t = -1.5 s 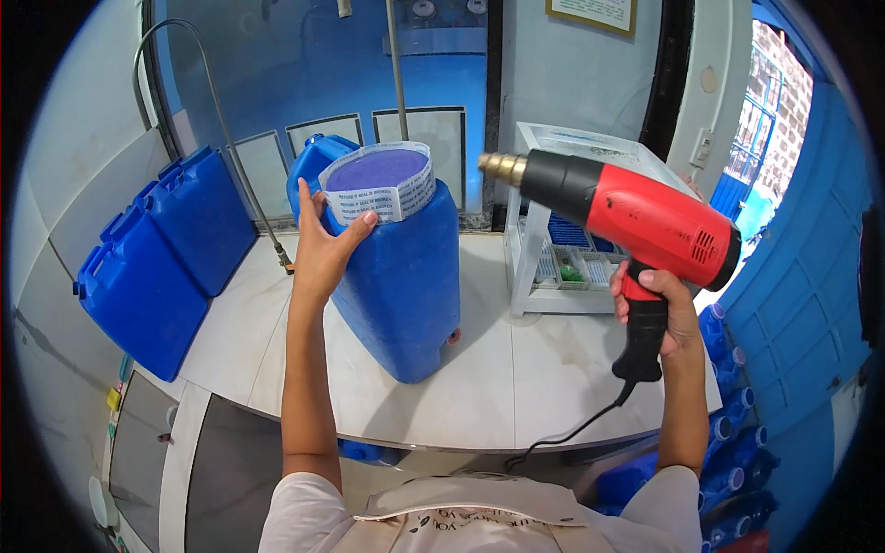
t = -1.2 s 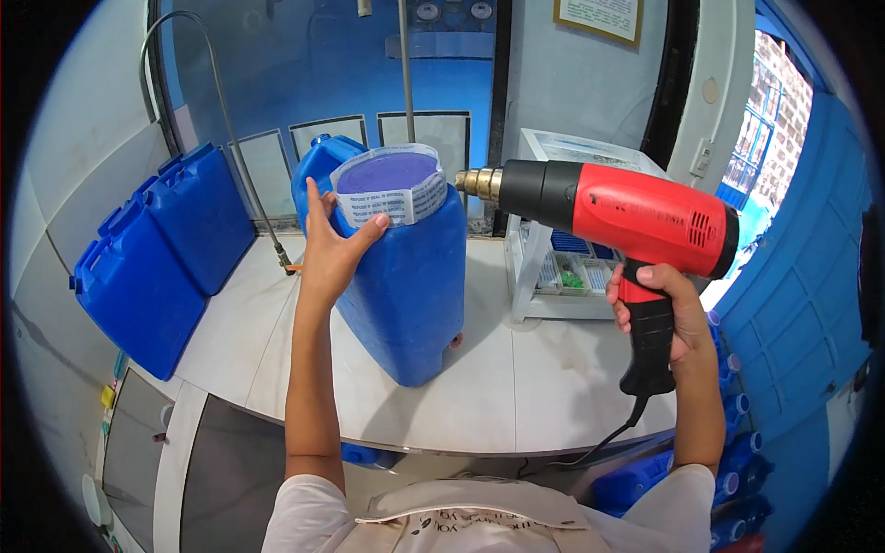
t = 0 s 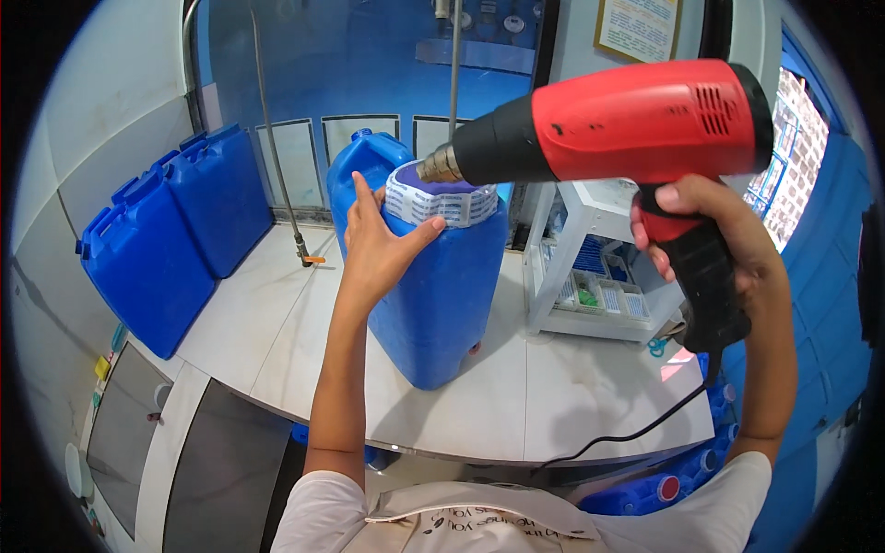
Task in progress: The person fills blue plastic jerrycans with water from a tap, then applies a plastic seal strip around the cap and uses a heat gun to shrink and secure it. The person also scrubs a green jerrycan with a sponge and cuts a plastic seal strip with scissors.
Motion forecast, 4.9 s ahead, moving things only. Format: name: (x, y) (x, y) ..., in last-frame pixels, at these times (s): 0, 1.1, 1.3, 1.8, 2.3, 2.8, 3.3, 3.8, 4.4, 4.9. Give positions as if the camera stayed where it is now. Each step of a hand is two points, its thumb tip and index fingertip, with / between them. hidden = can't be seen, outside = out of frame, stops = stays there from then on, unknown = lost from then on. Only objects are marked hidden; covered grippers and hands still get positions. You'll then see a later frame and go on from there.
red and black heat gun: (636, 127) (623, 332) (584, 338) (567, 97) (659, 181) (609, 109) (621, 205) (657, 254) (626, 185) (639, 198)
blue jerrycan with purple lid: (431, 276) (431, 276) (431, 276) (431, 276) (431, 276) (431, 276) (431, 276) (431, 276) (433, 264) (415, 264)
left hand: (439, 223)/(352, 182) (407, 220)/(350, 181) (331, 232)/(306, 202) (370, 233)/(372, 202) (391, 191)/(371, 178) (327, 254)/(312, 220) (258, 249)/(276, 214) (340, 204)/(356, 177) (476, 200)/(480, 167) (388, 163)/(395, 146)
right hand: (661, 195)/(643, 208) (592, 392)/(590, 364) (563, 397)/(568, 368) (582, 176)/(577, 178) (671, 224)/(649, 230) (623, 148)/(608, 156) (618, 305)/(615, 262) (617, 325)/(620, 308) (634, 206)/(640, 198) (490, 301)/(483, 309)

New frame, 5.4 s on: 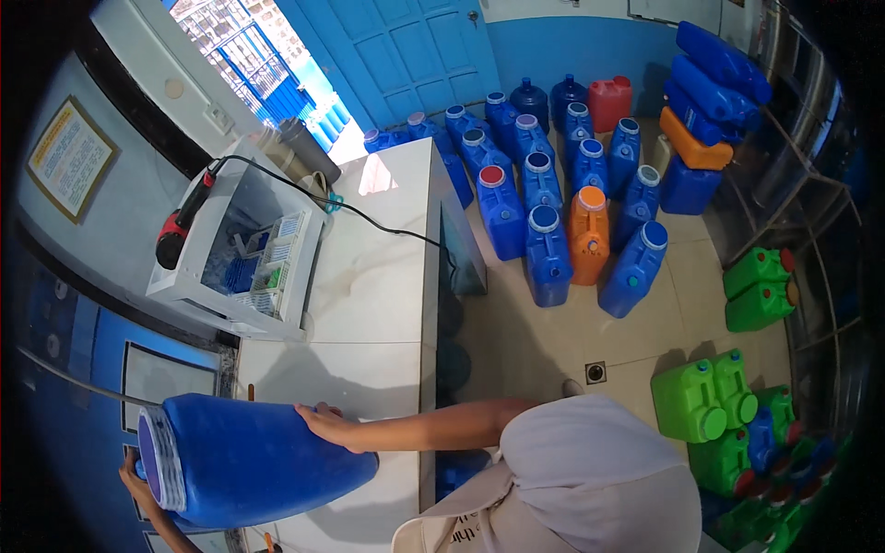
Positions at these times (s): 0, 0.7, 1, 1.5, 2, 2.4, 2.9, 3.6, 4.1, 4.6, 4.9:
blue jerrycan with purple lid: (249, 460) (411, 464) (524, 444) (572, 415) (532, 460) (513, 411) (514, 275) (568, 288) hidden hidden hidden
light green jerrycan with green lid: (734, 387) (734, 387) (734, 387) (734, 387) (734, 387) (734, 387) (734, 387) (734, 387) (734, 387) (681, 393) (684, 405)
left hand: (151, 462)/(127, 449) outside (570, 534)/outside (579, 472)/(565, 466) (555, 470)/(552, 476) (527, 426)/(526, 431) (513, 300)/(509, 298) (663, 335)/(666, 334) (797, 485)/(794, 490) (690, 394)/(696, 388) (692, 403)/(697, 399)
right hand: (296, 404)/(318, 412) (461, 356)/(448, 379) (559, 350)/(542, 371) (578, 338)/(573, 345) (683, 338)/(684, 336) (679, 348)/(679, 352) (701, 400)/(698, 403) (724, 505)/(723, 504) outside outside outside

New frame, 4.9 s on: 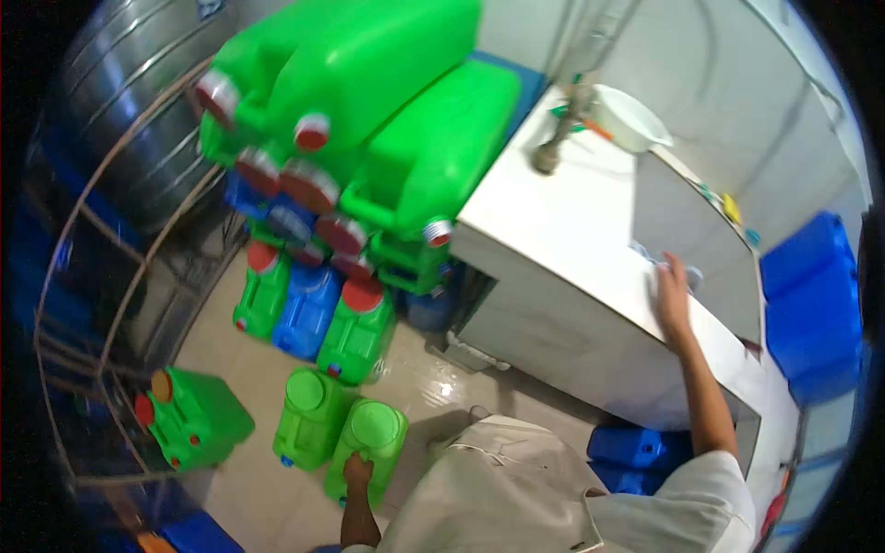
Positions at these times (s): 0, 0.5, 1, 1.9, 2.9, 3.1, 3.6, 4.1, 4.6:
light green jerrycan with green lid: (368, 449) (321, 318) (706, 188) (711, 268) (662, 256) (662, 263) (686, 258) (707, 275) (675, 257)
yellow sponge: (730, 207) (730, 207) (730, 207) (730, 207) (674, 122) (620, 125) (710, 199) (713, 216) (716, 233)
small blue screw cap: hidden hidden hidden (698, 213) hidden hidden hidden hidden (692, 269)
left hand: (369, 464)/(357, 456) (105, 493)/(87, 394) (752, 150)/(745, 131) (730, 249)/(719, 235) (668, 235)/(648, 235) (670, 238)/(649, 231) (699, 236)/(680, 230) (720, 274)/(702, 261) (695, 229)/(673, 227)
right hand: (662, 270)/(664, 256) (650, 268)/(652, 256) (756, 311)/(752, 311) (755, 202)/(754, 203) (668, 140)/(671, 128) (614, 137)/(605, 122) (702, 213)/(703, 197) (717, 239)/(715, 238) (702, 240)/(706, 231)

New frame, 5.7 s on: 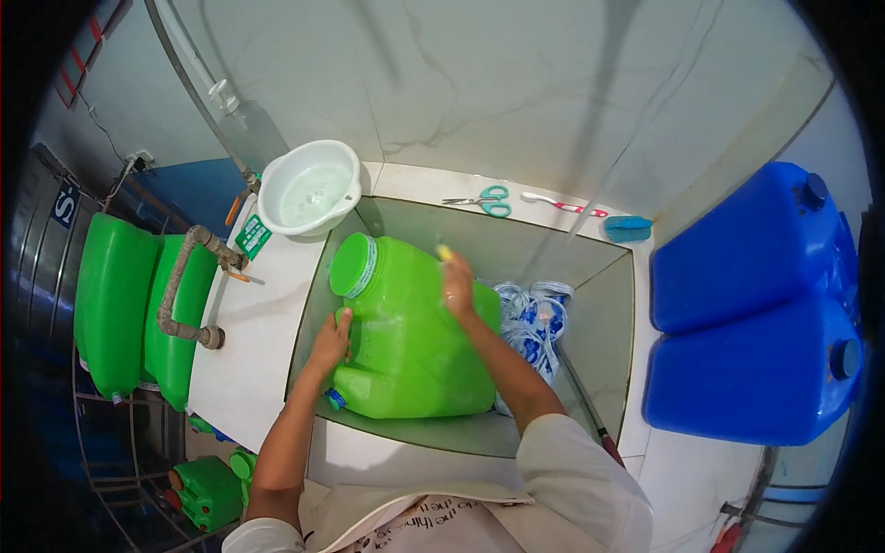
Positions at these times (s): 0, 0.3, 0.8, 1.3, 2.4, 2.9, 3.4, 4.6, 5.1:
light green jerrycan with green lid: (412, 332) (404, 336) (409, 341) (411, 336) (443, 343) (434, 336) (439, 355) (417, 342) (451, 342)
yellow sponge: (445, 254) (444, 353) (484, 312) (485, 314) (504, 277) (490, 272) (472, 265) (402, 165) (411, 188)
clear water hose: (615, 166) (615, 166) (615, 166) (615, 166) (615, 166) (615, 166) (615, 166) (615, 166) (543, 207)
small blue screw cap: (335, 400) (330, 403) (329, 403) (330, 402) (326, 351) (386, 237) (459, 246) (400, 244) (508, 262)
left hand: (349, 309)/(346, 321) (338, 314)/(337, 326) (339, 314)/(337, 327) (340, 310)/(337, 323) (388, 326)/(377, 338) (401, 295)/(383, 274) (430, 313)/(423, 279) (387, 293)/(380, 290) (463, 295)/(460, 269)
right hand: (448, 277)/(448, 267) (437, 356)/(455, 342) (476, 323)/(479, 316) (482, 326)/(485, 314) (496, 286)/(486, 281) (487, 316)/(479, 313) (472, 262)/(476, 256) (407, 196)/(407, 171) (532, 226)/(520, 230)

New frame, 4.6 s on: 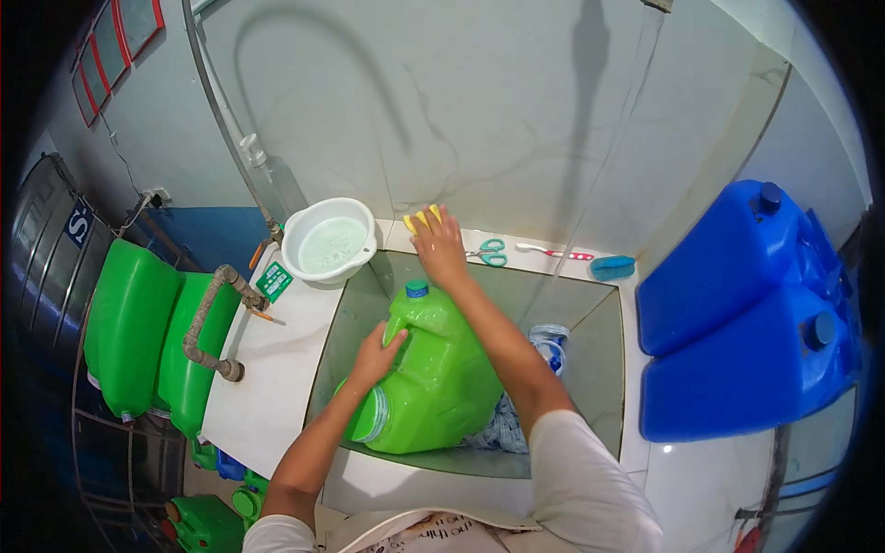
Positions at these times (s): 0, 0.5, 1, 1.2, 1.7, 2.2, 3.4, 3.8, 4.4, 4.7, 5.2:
light green jerrycan with green lid: (431, 376) (464, 373) (497, 385) (489, 376) (468, 373) (508, 357) (510, 430) (524, 431) (520, 438) stops
yellow sponge: (420, 218) (428, 237) stops
clear water hose: (588, 200) (545, 259) (542, 246) (553, 241) (555, 244) (546, 245) (557, 216) stops
teal-handled scissors: (485, 253) (485, 253) (485, 253) (485, 253) (485, 253) (485, 253) (494, 254) (531, 337) (535, 350) (539, 350) (530, 349)
small blue screw cap: (416, 289) (513, 304) (429, 315) (396, 318) (389, 416) (436, 292) (461, 429) stops
left hand: (404, 333)/(396, 331) (474, 334)/(470, 311) (493, 305)/(483, 289) (478, 313)/(459, 305) (448, 341)/(432, 340) (523, 312)/(513, 290) (464, 450)/(467, 433) (474, 438)/(454, 418) (452, 444)/(452, 427) (457, 438)/(454, 413) (448, 438)/(457, 417)
right hand: (424, 246)/(423, 224) (534, 272)/(524, 275) (538, 255)/(529, 262) (538, 252)/(530, 259) (544, 266)/(538, 272) (542, 250)/(532, 256) (497, 261)/(503, 255) (526, 349)/(534, 345) (529, 363)/(540, 355) stops

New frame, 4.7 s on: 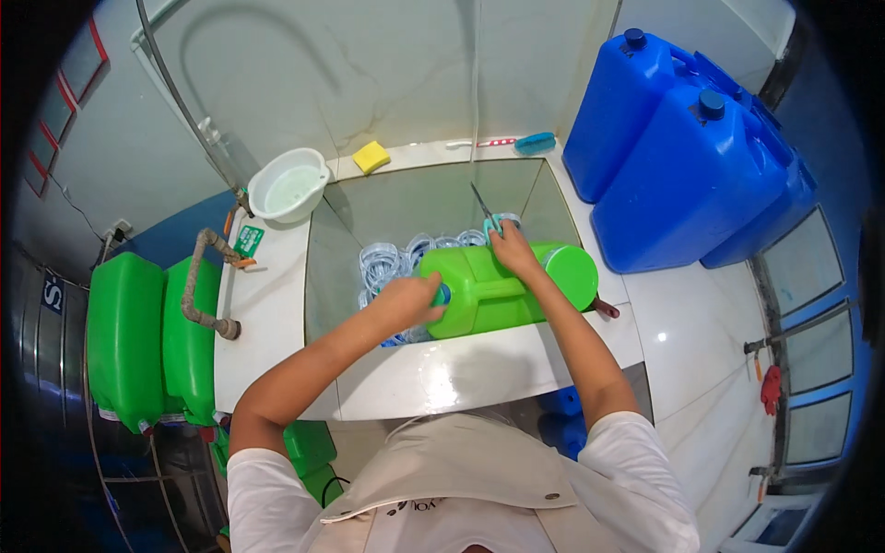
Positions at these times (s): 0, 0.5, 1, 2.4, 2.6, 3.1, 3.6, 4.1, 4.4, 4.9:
teal-handled scissors: (488, 217) (480, 217) (479, 223) (509, 227) (499, 227) (496, 224) (499, 225) (488, 236) (484, 236) (506, 211)
small blue screw cap: (441, 294) (437, 297) (433, 300) (468, 192) (463, 194) (455, 194) (454, 193) (448, 195) (446, 194) (454, 228)
left hand: (440, 308)/(430, 286) (432, 311)/(433, 285) (442, 302)/(437, 290) (477, 204)/(472, 195) (465, 207)/(462, 194) (457, 206)/(453, 190) (455, 205)/(452, 189) (445, 208)/(449, 191) (445, 209)/(446, 192) (448, 231)/(442, 219)
right hand: (488, 230)/(497, 227) (484, 231)/(494, 227) (482, 232)/(489, 228) (519, 210)/(508, 245) (507, 213)/(499, 250) (503, 208)/(493, 250) (507, 207)/(497, 249) (497, 219)/(492, 261) (489, 223)/(487, 266) (489, 216)/(491, 241)

